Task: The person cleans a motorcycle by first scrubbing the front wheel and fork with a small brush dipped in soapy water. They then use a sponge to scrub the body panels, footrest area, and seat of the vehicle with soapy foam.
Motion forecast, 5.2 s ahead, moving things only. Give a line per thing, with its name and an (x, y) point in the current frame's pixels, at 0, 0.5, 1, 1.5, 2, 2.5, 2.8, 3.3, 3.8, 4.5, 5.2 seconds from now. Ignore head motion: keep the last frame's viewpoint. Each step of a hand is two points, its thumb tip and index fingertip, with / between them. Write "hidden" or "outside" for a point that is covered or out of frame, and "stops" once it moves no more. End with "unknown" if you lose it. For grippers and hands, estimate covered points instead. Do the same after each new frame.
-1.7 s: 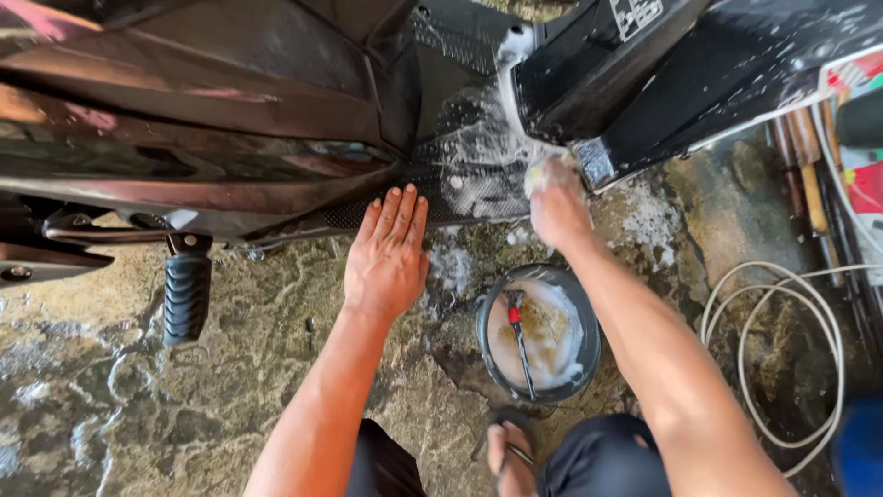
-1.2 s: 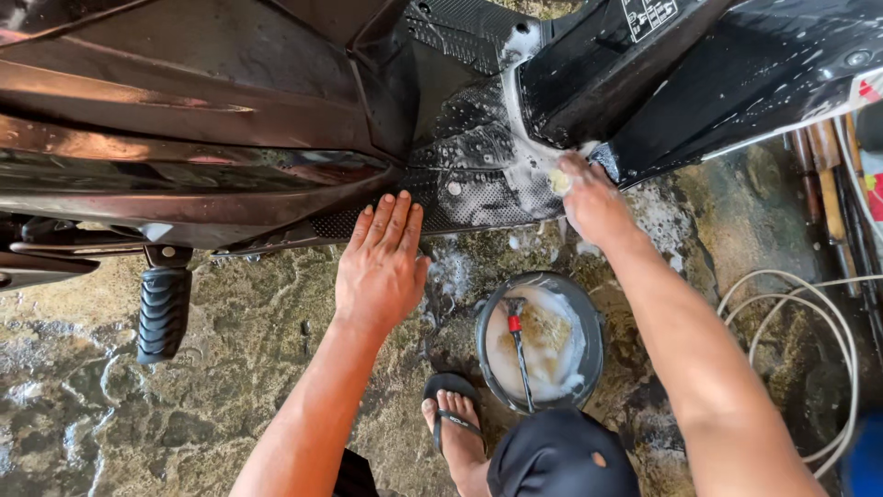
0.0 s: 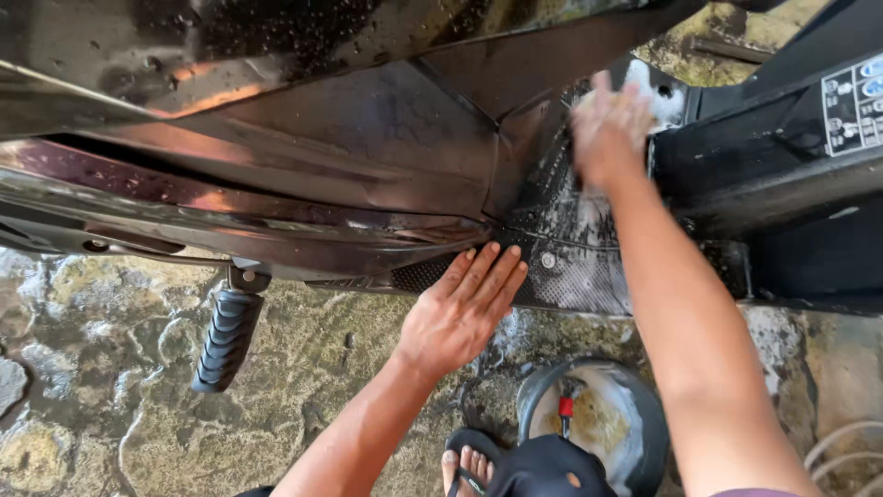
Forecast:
yellow soapy sponge: (607, 110) hidden hidden hidden (565, 211) (589, 178) (569, 206) (503, 261) (690, 286) (572, 263) (547, 276)
black ribbed rubber foot peg: (228, 340) (228, 340) (228, 340) (228, 340) (228, 340) (228, 340) (228, 340) (228, 340) (228, 340) (228, 340) (239, 303)
left hand: (512, 318)/(526, 274) (517, 314)/(530, 272) (513, 314)/(525, 271) (514, 315)/(528, 272) (516, 313)/(521, 273) (516, 316)/(519, 274) (517, 318)/(520, 274) (457, 371)/(460, 336) (455, 413)/(460, 384) (351, 441)/(350, 405) (275, 312)/(219, 319)
right hand: (586, 116)/(610, 78) (563, 86)/(570, 87) (583, 118)/(606, 120) (660, 64)/outside (543, 217)/(547, 175) (575, 201)/(587, 157) (557, 214)/(565, 169) (491, 283)/(509, 231) (672, 307)/(693, 275) (564, 290)/(567, 256) (532, 289)/(535, 269)

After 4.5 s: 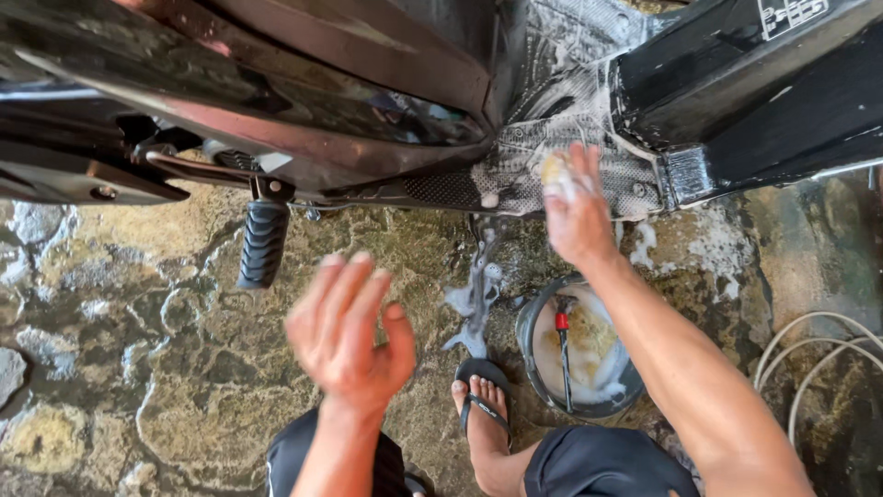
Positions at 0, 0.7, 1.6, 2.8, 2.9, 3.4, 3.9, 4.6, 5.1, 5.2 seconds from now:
yellow soapy sponge: (559, 171) (539, 180) (520, 175) (542, 184) (598, 187) (501, 204) (507, 209) (666, 167) (656, 170) (643, 166)
black ribbed rubber foot peg: (263, 244) (260, 225) (257, 221) hidden hidden hidden hidden hidden hidden hidden
left hand: (395, 308)/(391, 277) (296, 229)/(243, 242) (297, 221)/(237, 241) (366, 248)/(386, 181) (368, 249)/(391, 183) (368, 254)/(384, 189) (371, 259)/(386, 190) (365, 257)/(384, 187) stops
right hand: (554, 196)/(552, 166) (526, 194)/(528, 174) (505, 203)/(498, 181) (529, 199)/(533, 182) (585, 213)/(607, 167) (481, 230)/(497, 195) (496, 236)/(511, 197) (657, 185)/(665, 175) (657, 183)/(660, 170) (627, 184)/(649, 174)

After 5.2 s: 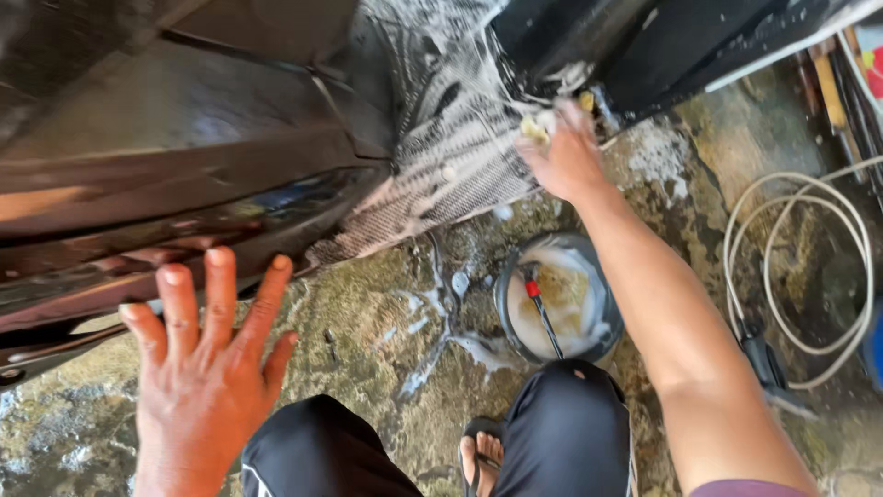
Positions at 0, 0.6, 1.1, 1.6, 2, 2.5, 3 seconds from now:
yellow soapy sponge: (546, 124) (568, 280) (560, 273) (554, 239) (466, 105) (482, 67) outside
left hand: (294, 339)/(282, 268) (296, 340)/(267, 269) (283, 339)/(263, 271) (298, 333)/(284, 261) (291, 336)/(286, 268) stops
right hand: (537, 148)/(555, 128) (551, 288)/(569, 281) (554, 304)/(550, 285) (565, 263)/(559, 225) (479, 135)/(467, 97) (501, 89)/(474, 82) outside

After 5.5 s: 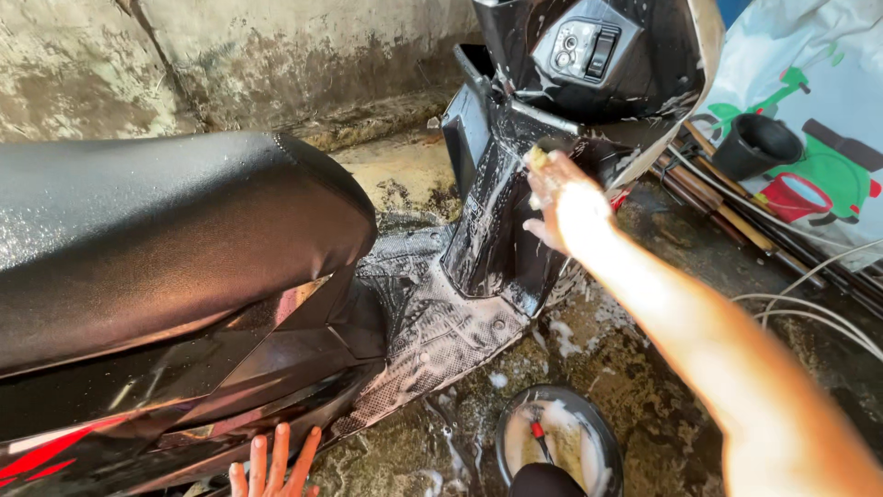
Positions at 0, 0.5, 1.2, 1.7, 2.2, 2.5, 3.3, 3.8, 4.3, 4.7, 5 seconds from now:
yellow soapy sponge: (542, 163) (606, 173) (577, 184) (525, 212) (566, 185) (565, 205) (528, 241) (514, 239) (525, 295) (522, 300) (485, 261)
left hand: (325, 490)/(320, 441) outside/(321, 442) outside/(314, 443) outside/(317, 444) outside/(316, 448) stops
right hand: (529, 230)/(530, 171) (580, 205)/(579, 208) (526, 248)/(558, 192) (529, 285)/(516, 245) (577, 241)/(582, 172) (520, 265)/(546, 216) (533, 289)/(516, 264) (525, 270)/(499, 243) (547, 322)/(525, 292) (524, 317)/(510, 308) (497, 267)/(478, 247)

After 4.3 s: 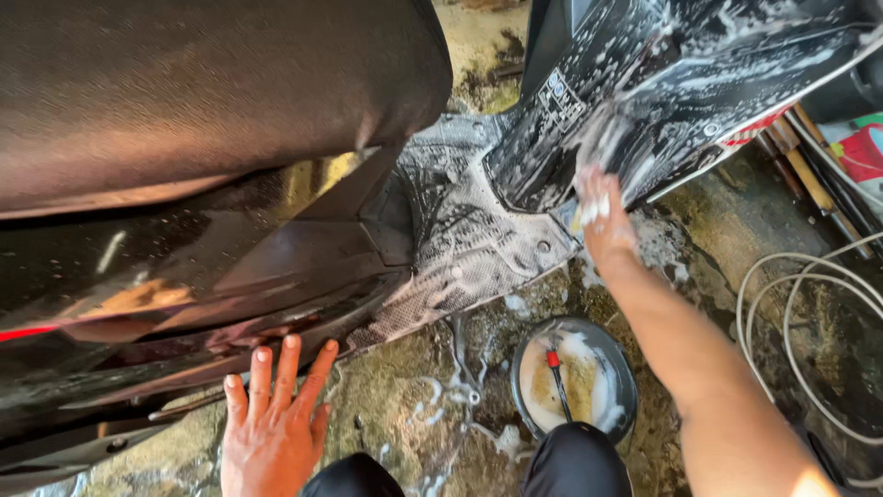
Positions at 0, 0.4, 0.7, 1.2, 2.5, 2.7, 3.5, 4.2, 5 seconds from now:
yellow soapy sponge: (586, 213) (578, 218) (550, 162) hidden (477, 156) (425, 196) (435, 226) (408, 208) (397, 217)
left hand: (324, 417)/(329, 355) (331, 417)/(332, 356) (328, 419)/(332, 355) (331, 418)/(333, 357) (326, 419)/(334, 355) (330, 416)/(333, 352) (335, 413)/(330, 354) (322, 407)/(302, 352) (291, 393)/(224, 368)
right hand: (608, 249)/(587, 209) (576, 238)/(561, 224) (562, 172)/(546, 142) (579, 67)/(572, 32) (477, 180)/(460, 160) (423, 224)/(414, 187) (432, 245)/(418, 226) (412, 220)/(422, 197) (380, 251)/(404, 194)

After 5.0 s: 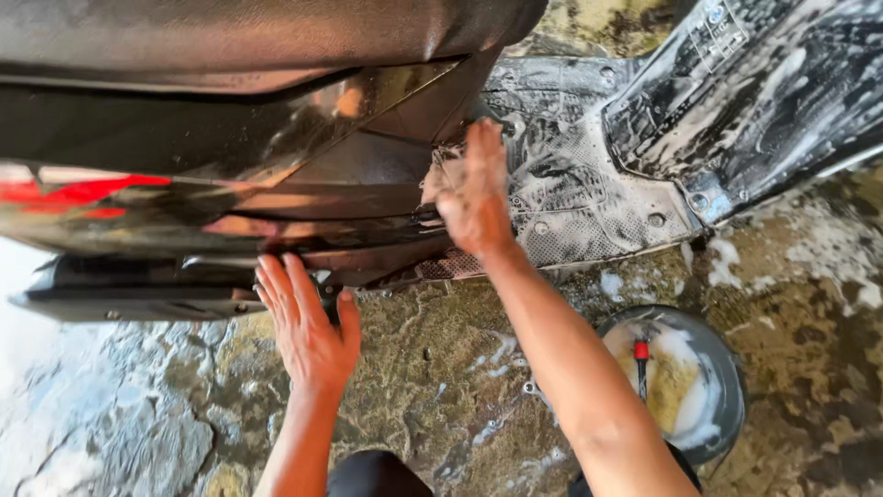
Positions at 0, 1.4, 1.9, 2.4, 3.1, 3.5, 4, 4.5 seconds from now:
yellow soapy sponge: (466, 155) (385, 148) (357, 156) (301, 167) (414, 151) (201, 122) (341, 131) (404, 168)
left hand: (346, 303)/(293, 266) (315, 301)/(244, 286) (299, 299)/(243, 286) (307, 301)/(249, 287) (311, 302)/(251, 284) (303, 300)/(252, 283) (306, 300)/(251, 284) (308, 305)/(249, 289)
right hand: (445, 188)/(476, 130) (346, 160)/(402, 111) (342, 187)/(388, 137) (274, 182)/(326, 136) (429, 157)/(456, 117) (234, 177)/(201, 135) (330, 160)/(332, 130) (378, 201)/(414, 151)

